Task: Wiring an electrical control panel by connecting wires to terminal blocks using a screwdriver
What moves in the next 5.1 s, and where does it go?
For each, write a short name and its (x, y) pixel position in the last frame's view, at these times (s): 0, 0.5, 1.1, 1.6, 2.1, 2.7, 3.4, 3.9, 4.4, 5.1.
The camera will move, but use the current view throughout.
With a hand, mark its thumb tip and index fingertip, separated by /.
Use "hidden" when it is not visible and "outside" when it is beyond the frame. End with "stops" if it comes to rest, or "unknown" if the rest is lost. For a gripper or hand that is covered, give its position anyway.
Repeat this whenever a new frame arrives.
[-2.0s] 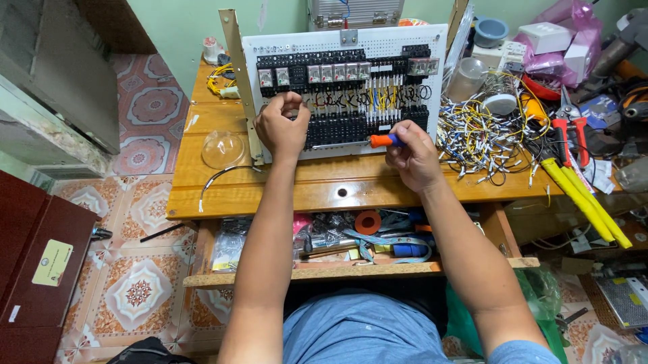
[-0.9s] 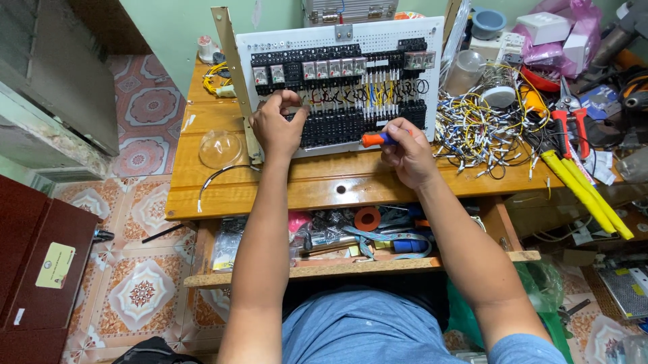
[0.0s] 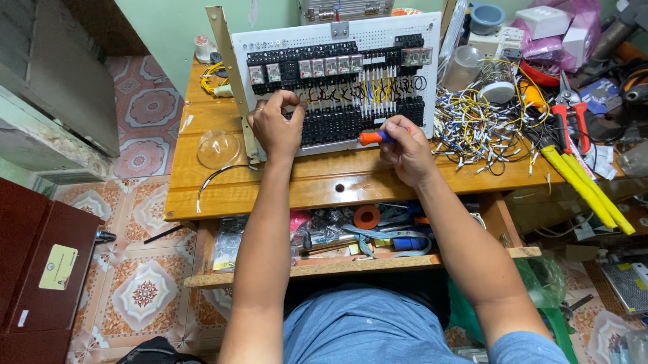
orange and blue screwdriver: (367, 139) (366, 138) (381, 140) (568, 128) (501, 129) (499, 136) (466, 155) (461, 162) (460, 164) (479, 145)
right hand: (388, 123)/(383, 127) (388, 123)/(383, 126) (401, 118)/(395, 119) (588, 74)/(572, 86) (488, 140)/(493, 135) (494, 151)/(493, 132) (459, 165)/(466, 155) (457, 174)/(457, 159) (460, 173)/(457, 162) (460, 156)/(457, 152)

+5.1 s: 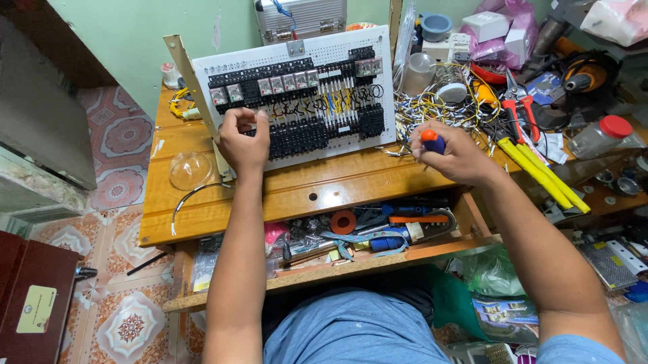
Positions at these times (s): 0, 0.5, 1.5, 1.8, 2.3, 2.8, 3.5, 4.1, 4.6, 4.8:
orange and blue screwdriver: (432, 145) (360, 162) (355, 155) (354, 155) (356, 154) (355, 156) (353, 156) (348, 165) stops
short black wire with white ferrules: hidden (334, 148) (326, 156) (327, 156) (326, 154) (325, 154) (323, 151) stops
left hand: (262, 115)/(254, 118) (341, 168)/(326, 127) (326, 165)/(324, 148) (325, 160)/(328, 151) (325, 161)/(328, 152) (324, 157)/(324, 150) (324, 158)/(322, 148) (318, 154)/(311, 143) (324, 161)/(319, 142) (326, 160)/(317, 140)
right hand: (417, 156)/(414, 153) (338, 145)/(337, 147) (332, 153)/(334, 153) (329, 158)/(332, 153) (332, 156)/(334, 150) (330, 158)/(333, 155) (330, 156)/(332, 153) (324, 169)/(328, 164) (318, 168)/(322, 168) (317, 170)/(325, 172)

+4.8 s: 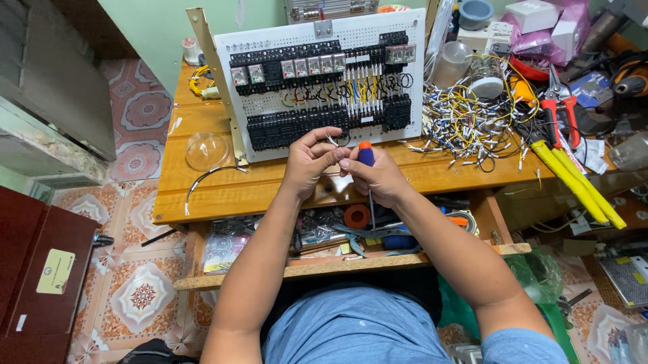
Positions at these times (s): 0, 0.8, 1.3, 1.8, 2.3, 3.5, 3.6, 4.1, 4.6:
orange and blue screwdriver: (367, 160) (368, 160) (366, 161) (369, 157) (378, 152) stops
short black wire with white ferrules: (340, 140) (341, 140) (340, 139) (339, 139) (347, 158) (347, 161) (347, 161) (348, 163) (345, 154)
left hand: (347, 150)/(340, 129) (345, 150)/(339, 127) (345, 149)/(339, 129) (335, 138)/(336, 130) (347, 150)/(353, 145) (355, 162)/(355, 160) (355, 163)/(354, 158) (354, 161)/(359, 157) (342, 155)/(345, 149)
right hand: (338, 160)/(345, 163) (339, 160)/(343, 160) (340, 160)/(343, 161) (344, 154)/(346, 149) (354, 143)/(357, 147) (351, 143)/(358, 153) (352, 144)/(359, 154) (352, 141)/(360, 153) (353, 143)/(357, 149)

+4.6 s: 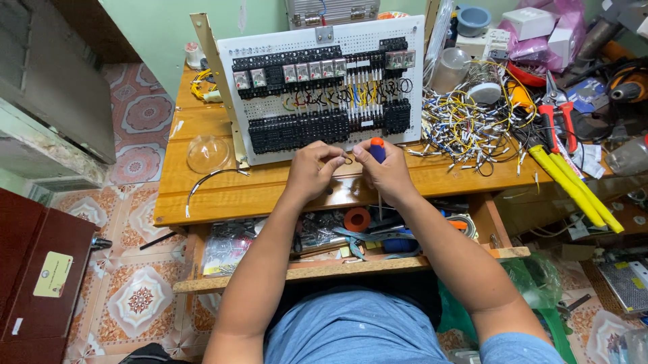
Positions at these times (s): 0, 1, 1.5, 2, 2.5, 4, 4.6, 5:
orange and blue screwdriver: (378, 155) (374, 161) (372, 162) (370, 163) (369, 163) (362, 166) (359, 169) (357, 170)
short black wire with white ferrules: (346, 159) (281, 102) (285, 99) (285, 100) (289, 103) (286, 100) stops
left hand: (343, 159)/(346, 153) (275, 99)/(274, 100) (282, 101)/(280, 94) (284, 106)/(280, 99) (280, 107)/(282, 99) (283, 109)/(281, 101) (280, 110)/(278, 104) (277, 111)/(277, 104)
right hand: (354, 148)/(357, 154) (349, 157)/(352, 157) (347, 159)/(349, 159) (346, 160)/(347, 159) (345, 162)/(346, 160) (339, 168)/(341, 168) (335, 173)/(338, 172) (332, 175)/(336, 175)

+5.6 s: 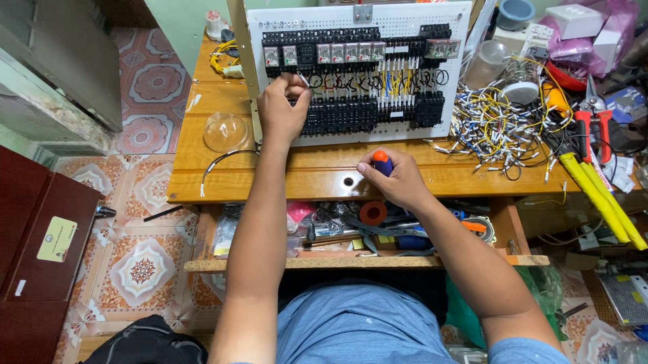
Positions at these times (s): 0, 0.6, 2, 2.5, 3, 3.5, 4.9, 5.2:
orange and blue screwdriver: (383, 165) (389, 157) (312, 110) (314, 112) (331, 118) (349, 124) (392, 134) (392, 134)
right hand: (359, 168)/(362, 168) (368, 163)/(373, 146) (304, 125)/(302, 105) (316, 131)/(299, 103) (319, 132)/(304, 102) (341, 124)/(350, 116) (405, 118)/(409, 117) (403, 118)/(407, 118)

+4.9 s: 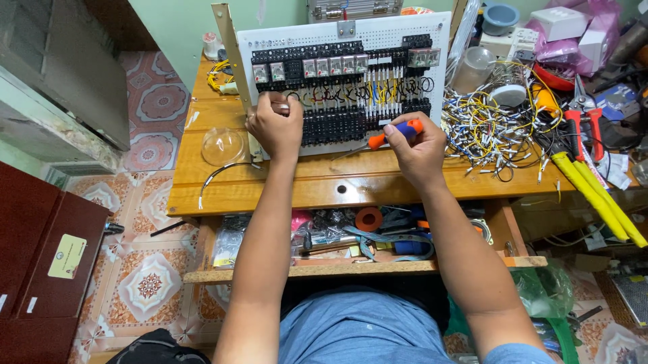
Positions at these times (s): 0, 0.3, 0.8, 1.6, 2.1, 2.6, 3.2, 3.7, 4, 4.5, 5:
left hand: (289, 99)/(282, 103) (291, 100)/(286, 102) (292, 103)/(280, 96) (296, 101)/(284, 94) (296, 104)/(290, 97) stops
right hand: (388, 126)/(392, 125) (386, 127)/(390, 125) (384, 128)/(388, 125) (382, 129)/(385, 128) (383, 129)/(386, 126) (379, 132)/(384, 129) (375, 134)/(381, 131) stops

